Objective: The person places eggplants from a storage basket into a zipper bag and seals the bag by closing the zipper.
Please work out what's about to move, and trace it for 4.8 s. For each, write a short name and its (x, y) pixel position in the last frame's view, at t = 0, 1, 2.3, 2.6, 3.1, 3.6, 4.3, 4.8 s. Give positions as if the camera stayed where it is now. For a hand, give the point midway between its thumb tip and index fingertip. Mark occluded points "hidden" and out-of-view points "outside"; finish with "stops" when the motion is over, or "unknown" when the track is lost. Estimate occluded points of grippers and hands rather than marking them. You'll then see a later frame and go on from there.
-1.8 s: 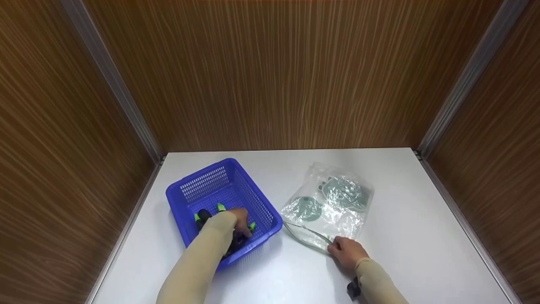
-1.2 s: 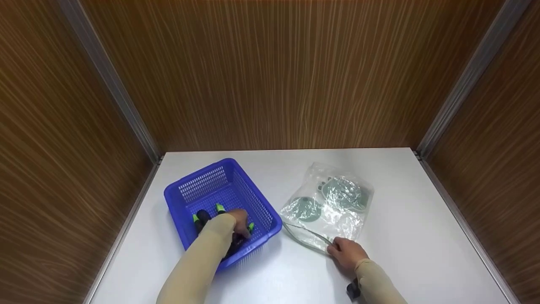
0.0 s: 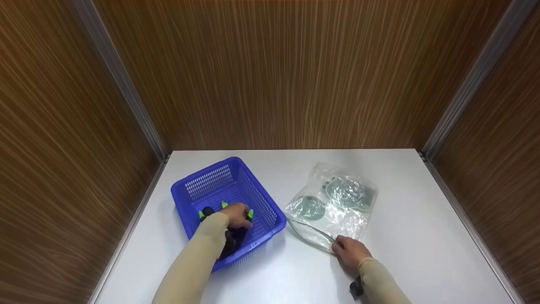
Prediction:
purple eggplant with green stem: (243, 229) (241, 227) (241, 225) (243, 222) (246, 217) (249, 207) (271, 204) (282, 209)
left hand: (255, 220) (253, 216) (250, 212) (250, 211) (252, 209) (251, 204) (271, 207) (281, 214)
right hand: (338, 245) (341, 242) (339, 242) (339, 241) (338, 240) (337, 237) (347, 224) (347, 220)

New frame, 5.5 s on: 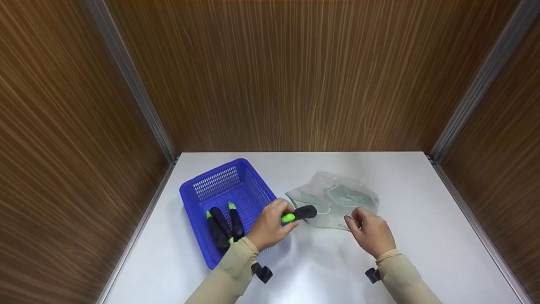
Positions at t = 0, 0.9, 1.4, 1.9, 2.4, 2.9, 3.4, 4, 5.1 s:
clear zipper bag with green print: (334, 202) (332, 208) (331, 210) (330, 212) (331, 215) (337, 219) stops
purple eggplant with green stem: (300, 214) (313, 224) (318, 224) (325, 220) stops
left hand: (300, 217) (313, 221) (319, 225) (325, 227) (326, 237) (326, 241) (330, 245) (336, 249) (297, 230)
right hand: (353, 218) (354, 219) (354, 220) (352, 223) (350, 230) (350, 239) (351, 240) (354, 239) (358, 240)

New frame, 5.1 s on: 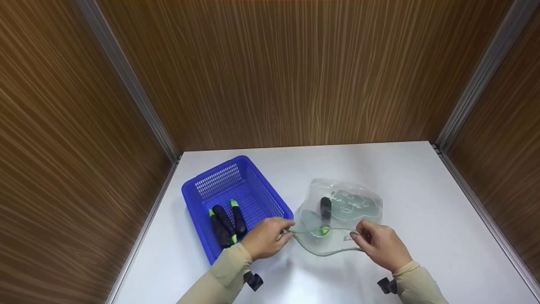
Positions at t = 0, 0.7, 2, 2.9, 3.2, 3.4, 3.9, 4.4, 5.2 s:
left hand: (298, 226) (278, 215) (244, 192) (231, 197) (230, 198) (229, 198) (225, 204) (227, 205) (229, 199)

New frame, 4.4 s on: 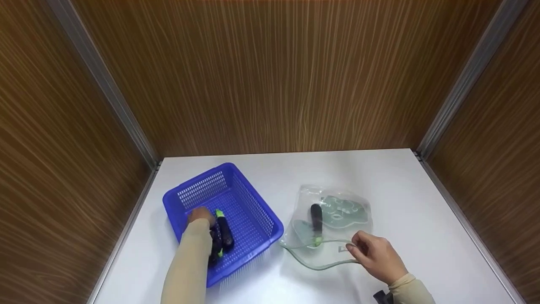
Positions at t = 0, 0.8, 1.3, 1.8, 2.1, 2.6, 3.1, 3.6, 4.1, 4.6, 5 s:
purple eggplant with green stem: (215, 236) (215, 237) (215, 234) (214, 228) (213, 224) (214, 213) (228, 210) (254, 219) (268, 226) (276, 233) (284, 238)
left hand: (213, 216) (215, 209) (217, 205) (215, 197) (214, 193) (218, 189) (230, 188) (257, 198) (271, 209) (278, 218) (283, 224)

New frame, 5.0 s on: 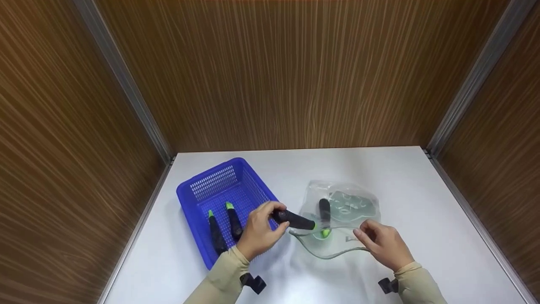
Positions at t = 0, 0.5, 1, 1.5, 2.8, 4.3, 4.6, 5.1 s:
purple eggplant with green stem: (294, 220) (302, 226) (306, 229) (309, 233) (319, 243) (329, 246) (335, 249) (337, 249)
left hand: (292, 214) (296, 221) (300, 226) (303, 229) (319, 240) (330, 246) (334, 249) (339, 250)
right hand: (362, 231) (361, 230) (360, 229) (360, 230) (359, 233) (356, 234) stops

